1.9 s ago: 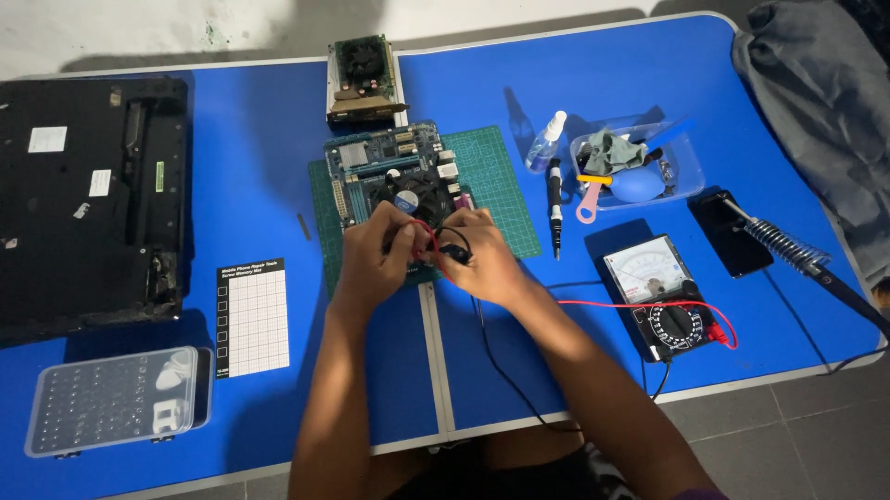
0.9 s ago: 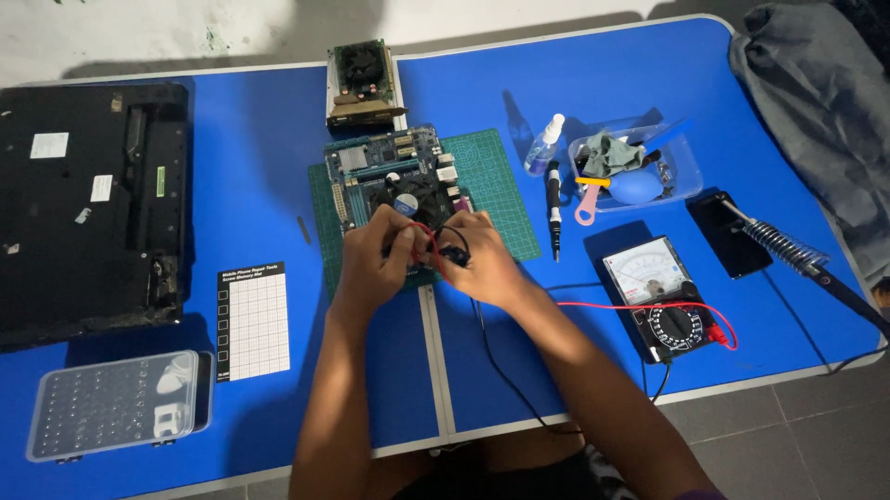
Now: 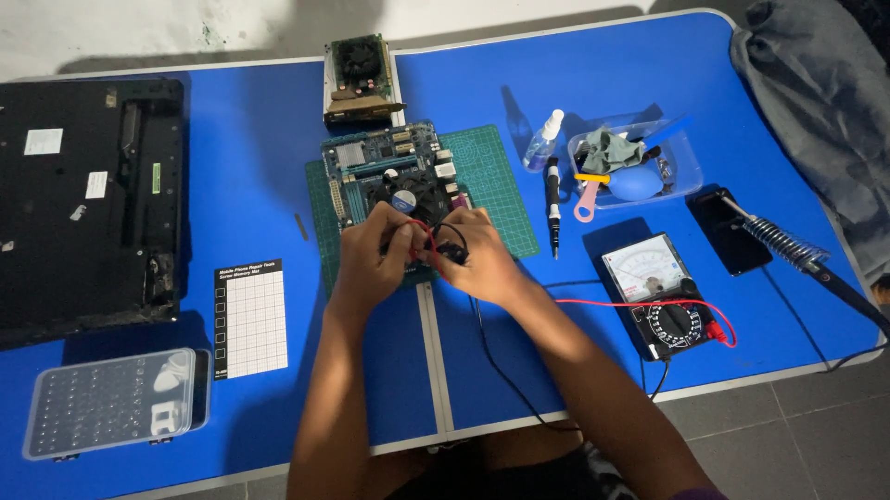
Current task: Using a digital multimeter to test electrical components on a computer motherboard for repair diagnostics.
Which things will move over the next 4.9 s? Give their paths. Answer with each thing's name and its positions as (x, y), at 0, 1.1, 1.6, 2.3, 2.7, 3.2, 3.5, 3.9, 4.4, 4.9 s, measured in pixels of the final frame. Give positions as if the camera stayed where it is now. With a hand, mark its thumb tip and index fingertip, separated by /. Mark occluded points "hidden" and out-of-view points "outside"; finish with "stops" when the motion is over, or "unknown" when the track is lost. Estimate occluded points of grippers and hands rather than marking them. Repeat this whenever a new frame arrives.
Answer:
red multimeter probe: (416, 229) (418, 232) (411, 229) (386, 237) (388, 244) stops
black multimeter probe: (452, 251) (451, 252) (448, 250) (439, 250) (434, 256) stops
left hand: (409, 225)/(414, 232) (410, 224)/(415, 233) (406, 223)/(411, 229) (380, 232)/(386, 239) (382, 236)/(390, 243) stops
right hand: (430, 246)/(446, 259) (422, 247)/(445, 255) (420, 242)/(441, 252) (412, 245)/(421, 242) (408, 250)/(411, 241) (407, 252)/(410, 244) stops

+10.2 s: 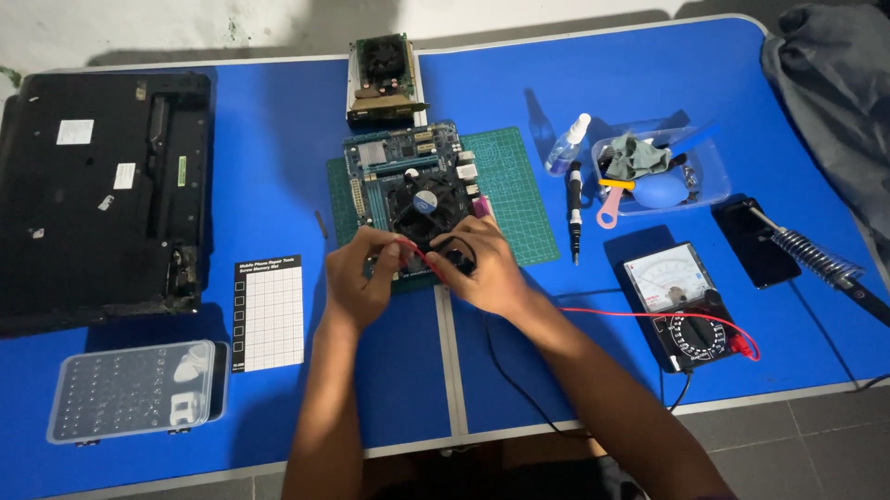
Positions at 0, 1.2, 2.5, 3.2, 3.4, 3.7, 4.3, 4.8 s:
red multimeter probe: (405, 246) (404, 245) (412, 245) (414, 244) (413, 243) (412, 244) (410, 247) (420, 255)
left hand: (392, 236)/(401, 245) (393, 240)/(401, 248) (398, 236)/(406, 241) (402, 233)/(421, 230) (404, 231)/(423, 233) (404, 232)/(424, 237) (399, 236)/(420, 254) (416, 250)/(428, 265)

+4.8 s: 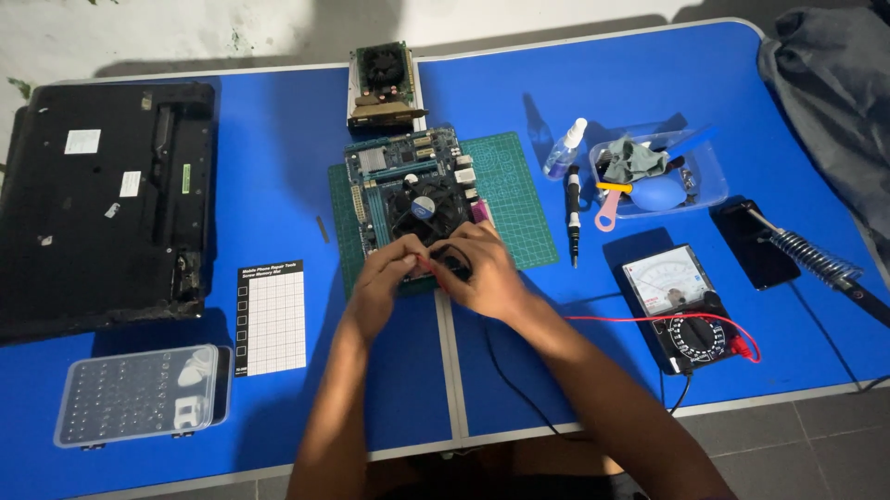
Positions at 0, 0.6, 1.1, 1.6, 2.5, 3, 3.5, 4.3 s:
red multimeter probe: (420, 258) (421, 258) (415, 255) (414, 255) (401, 254) (394, 252) (401, 253) (413, 256)
black multimeter probe: (452, 262) (453, 261) (452, 261) (453, 261) (452, 260) (461, 256) (475, 247) (468, 257)
left hand: (416, 254)/(427, 268) (416, 253)/(430, 253) (408, 250)/(421, 252) (404, 247)/(421, 246) (396, 243)/(416, 240) (386, 241)/(406, 245) (395, 241)/(411, 243) (411, 248)/(424, 250)
right hand: (426, 259)/(427, 253) (428, 261)/(429, 253) (426, 259)/(427, 252) (427, 258)/(428, 251) (430, 254)/(430, 242) (429, 251)/(432, 240) (446, 239)/(455, 245) (441, 247)/(450, 250)

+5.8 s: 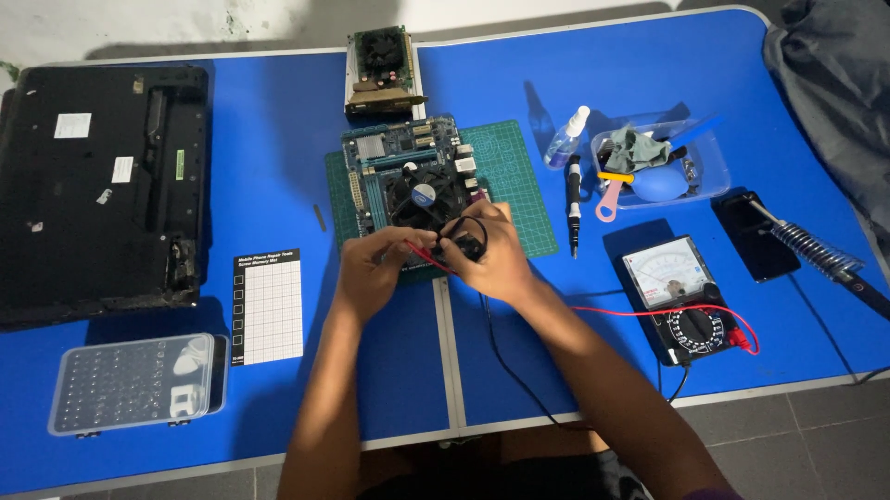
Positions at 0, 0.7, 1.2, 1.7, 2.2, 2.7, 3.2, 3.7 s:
red multimeter probe: (412, 247) (413, 247) (414, 248) (416, 249) (420, 248) (424, 246) stops
left hand: (411, 236)/(424, 242) (414, 240)/(424, 243) (413, 237)/(424, 243) (418, 241)/(426, 245) (416, 239)/(430, 242) (420, 238)/(436, 233) stops

